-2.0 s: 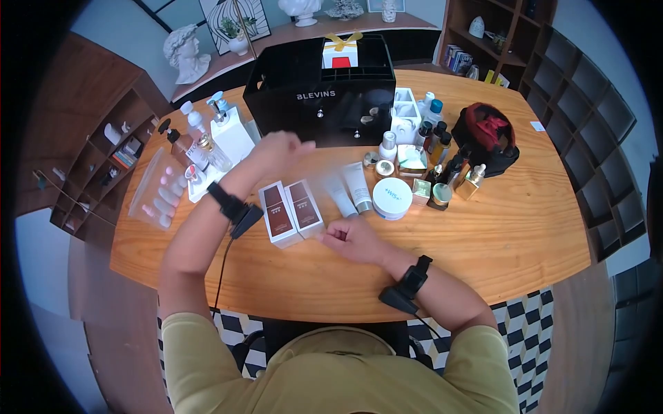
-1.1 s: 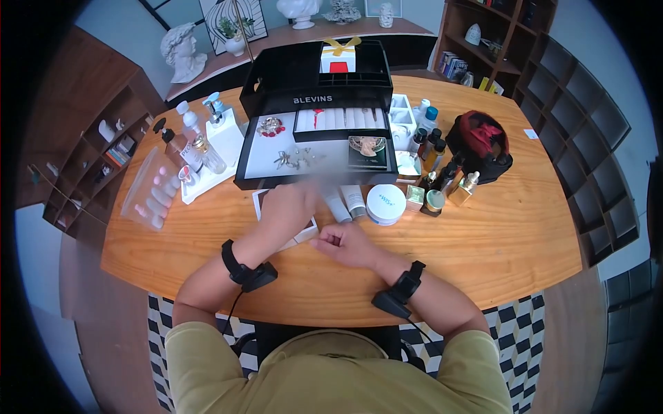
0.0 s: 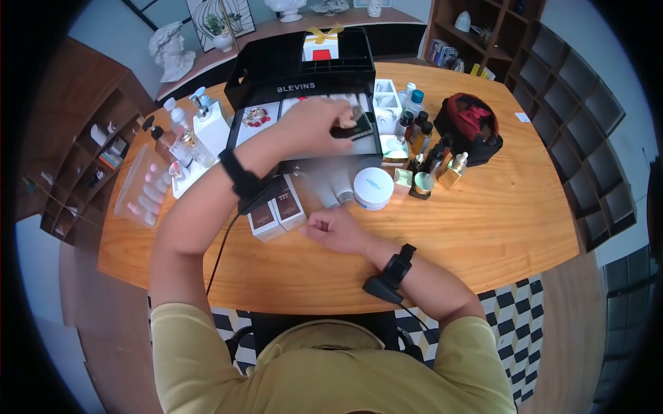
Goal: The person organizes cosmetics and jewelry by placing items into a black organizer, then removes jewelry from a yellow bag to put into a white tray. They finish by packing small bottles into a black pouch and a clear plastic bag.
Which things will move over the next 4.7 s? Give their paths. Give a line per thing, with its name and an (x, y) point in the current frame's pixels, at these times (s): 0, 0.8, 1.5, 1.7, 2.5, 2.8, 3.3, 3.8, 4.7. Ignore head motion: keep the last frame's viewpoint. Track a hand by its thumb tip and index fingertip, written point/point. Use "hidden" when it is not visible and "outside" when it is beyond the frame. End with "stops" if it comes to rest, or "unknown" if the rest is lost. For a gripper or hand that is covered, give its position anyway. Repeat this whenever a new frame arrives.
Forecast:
black square compact with gold ornament: (353, 125) (414, 217) stops
silver floral hair clip: (283, 146) (283, 146) (289, 133) (302, 155) (345, 231) stops
red and gold bracelet: (256, 117) (256, 117) (256, 117) (256, 117) (256, 118) (280, 165) (300, 245) (303, 239) (303, 239)
black ring tray with white rolls: (323, 102) (323, 102) (323, 102) (323, 102) (323, 102) (323, 102) (323, 102) (323, 102) (318, 123)
left hand: (345, 145)/(348, 110) (404, 206)/(407, 184) (282, 145)/(274, 134) (317, 209)/(313, 197) (253, 128)/(251, 119) (265, 184)/(265, 172) (288, 245)/(289, 237) (264, 200)/(261, 198) (264, 200)/(262, 197)
right hand: (303, 230)/(316, 235) (308, 231)/(319, 232) (302, 236)/(314, 239) (293, 278)/(308, 274) (291, 287)/(304, 281) (290, 286)/(303, 281) (290, 290)/(305, 283) (280, 214)/(289, 210) (319, 147)/(324, 102)

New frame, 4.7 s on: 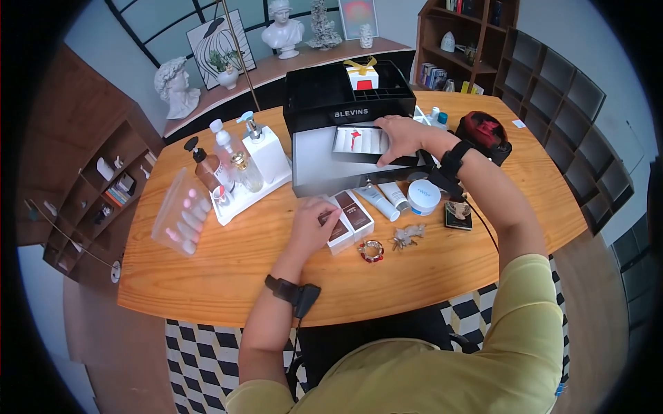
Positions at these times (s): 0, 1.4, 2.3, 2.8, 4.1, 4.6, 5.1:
black organizer drawer with white lining: (352, 164) (352, 164) (352, 164) (352, 164) (352, 164) (357, 151) (351, 132)
black ring tray with white rolls: (373, 144) (376, 277) stops
small red hair clip: (355, 137) (360, 268) (349, 267) hidden hidden hidden hidden
thin metal hair clip: hidden hidden (396, 244) (409, 261) (429, 240) stops
left hand: (337, 212)/(333, 211) (366, 280)/(366, 264) (358, 268)/(359, 263) (363, 243)/(363, 236) (383, 270)/(385, 264) stops
right hand: (383, 162)/(379, 125) (390, 274)/(395, 258) (404, 254)/(405, 253) (413, 267)/(422, 259) (418, 220)/(425, 219) (361, 181)/(363, 177) (351, 148)/(357, 146)

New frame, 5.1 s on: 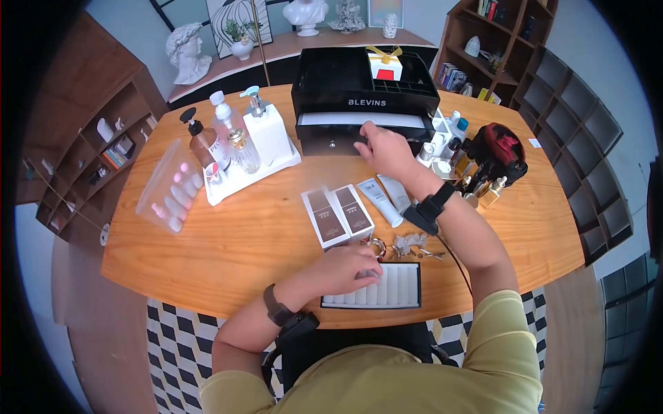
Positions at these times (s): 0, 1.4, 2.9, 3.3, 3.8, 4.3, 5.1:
white gift box lid: (385, 67) (382, 65) (339, 203) (338, 203) (336, 202) (332, 202) (434, 188)
red box base holding a white jar: (385, 75) hidden (344, 218) (341, 219) (340, 218) (337, 220) (415, 225)
yellow ribbon: (385, 55) (379, 54) (341, 191) (341, 186) (407, 140) (398, 182) (422, 209)
left hand: (376, 282)/(376, 276) (376, 280)/(376, 274) (342, 227)/(311, 168) (342, 231)/(320, 171) (339, 229)/(316, 169) (348, 227)/(330, 179) (311, 194)/(311, 193)
right hand: (362, 141)/(368, 141) (382, 77)/(381, 54) (356, 149)/(361, 153) (349, 165)/(365, 180) (446, 79)/(450, 88) (335, 234)/(320, 180) (427, 216)/(443, 172)

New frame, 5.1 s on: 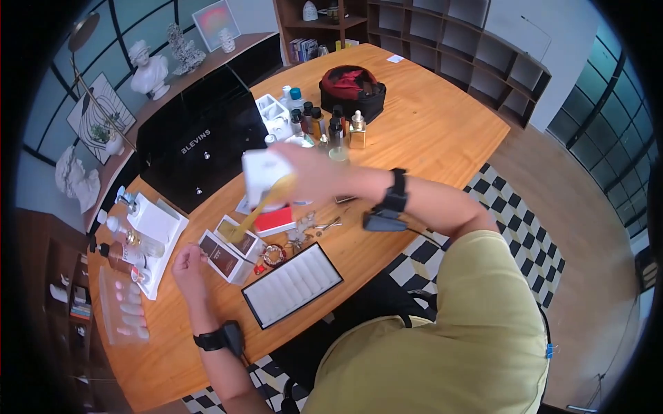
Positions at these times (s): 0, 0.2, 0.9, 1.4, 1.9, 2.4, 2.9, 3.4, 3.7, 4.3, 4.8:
white gift box lid: (267, 178) (317, 142) (314, 201) (309, 195) (298, 183) (371, 190) (373, 194) (378, 181) (375, 187) (367, 209) (366, 220)
red box base holding a white jar: (275, 218) (294, 233) (286, 243) (287, 233) (302, 227) (363, 223) (363, 223) (372, 222) (364, 233) (364, 233) (368, 238)
yellow ribbon: (264, 204) (298, 171) (258, 202) (254, 193) (289, 202) (334, 211) (314, 213) (314, 212) (357, 214) (318, 221) (285, 206)
left hand: (197, 247)/(197, 245) (215, 247)/(215, 244) (291, 255)/(278, 227) (297, 247)/(273, 211) (298, 219)/(276, 200) (330, 220)/(315, 208) (307, 258)/(301, 250) (384, 231)/(372, 221) (353, 210)/(345, 198) (307, 223)/(303, 219) (357, 249)/(355, 196)
right hand: (275, 206)/(270, 157) (316, 176)/(315, 134) (304, 231)/(310, 187) (301, 225)/(308, 182) (298, 206)/(299, 171) (366, 205)/(367, 182) (371, 210)/(377, 185) (377, 196)/(386, 170) (373, 205)/(381, 170) (378, 246)/(369, 185) (373, 249)/(362, 195)

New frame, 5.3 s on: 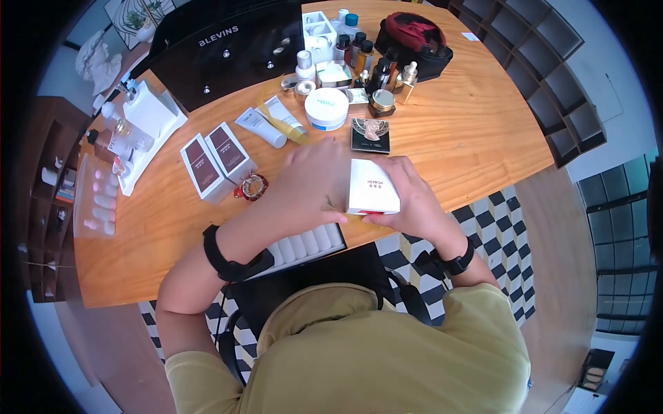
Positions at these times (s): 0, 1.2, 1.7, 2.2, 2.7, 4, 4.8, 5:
black ring tray with white rolls: (290, 242) (290, 242) (282, 214) (283, 198) stops
white gift box lid: (372, 188) (414, 113) stops
red box base holding a white jar: (373, 211) (402, 120) stops
yellow ribbon: (293, 135) (335, 118) stops
clear plastic zip bag: (96, 197) (96, 197) (96, 197) (96, 197) (90, 198) (117, 231) (102, 250) (65, 261)
squeeze bottle with wide pink cap: hidden hidden hidden hidden hidden (135, 232) (149, 220) (149, 220)
small pink spray bottle: (99, 226) (99, 226) (99, 226) (99, 226) hidden (133, 255) (136, 243) (136, 243)
frosted travel tube with pink cap: hidden hidden hidden hidden hidden (78, 251) (103, 238) (97, 240)
left hand: (343, 218)/(349, 156) (293, 189)/(286, 136) (253, 259)/(223, 203) (252, 242)/(226, 186) (90, 203)/(75, 203) (100, 207)/(103, 207) (101, 230)/(95, 230) (133, 194)/(131, 188)
right hand: (373, 219)/(377, 159) (390, 192)/(405, 153) (317, 235)/(312, 183) (259, 266)/(253, 241) (239, 297)/(248, 285) stops

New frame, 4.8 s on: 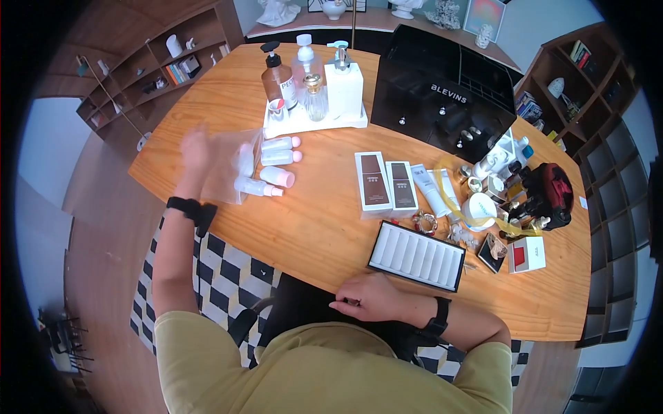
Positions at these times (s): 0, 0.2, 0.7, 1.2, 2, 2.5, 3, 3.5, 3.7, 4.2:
small frosted bottle with pink cap: (280, 144) (285, 144) (272, 130) stops
small frosted bottle with pink cap: (281, 157) (281, 157) (281, 157) (285, 151) (286, 132) stops
squeeze bottle with wide pink cap: (277, 177) (277, 177) (277, 177) (277, 177) (283, 173) (303, 124) (300, 130) stops
small pink spray bottle: (258, 187) (258, 187) (258, 187) (258, 187) (258, 187) (258, 187) (267, 187) (316, 122) stops
left hand: (218, 139)/(209, 133) (284, 145)/(283, 137) (277, 124)/(267, 118) (293, 156)/(292, 150) (282, 184)/(287, 170) (299, 136)/(303, 127) (276, 192)/(275, 182) (317, 118)/(311, 104) (278, 134)/(270, 120) (254, 166)/(238, 167)

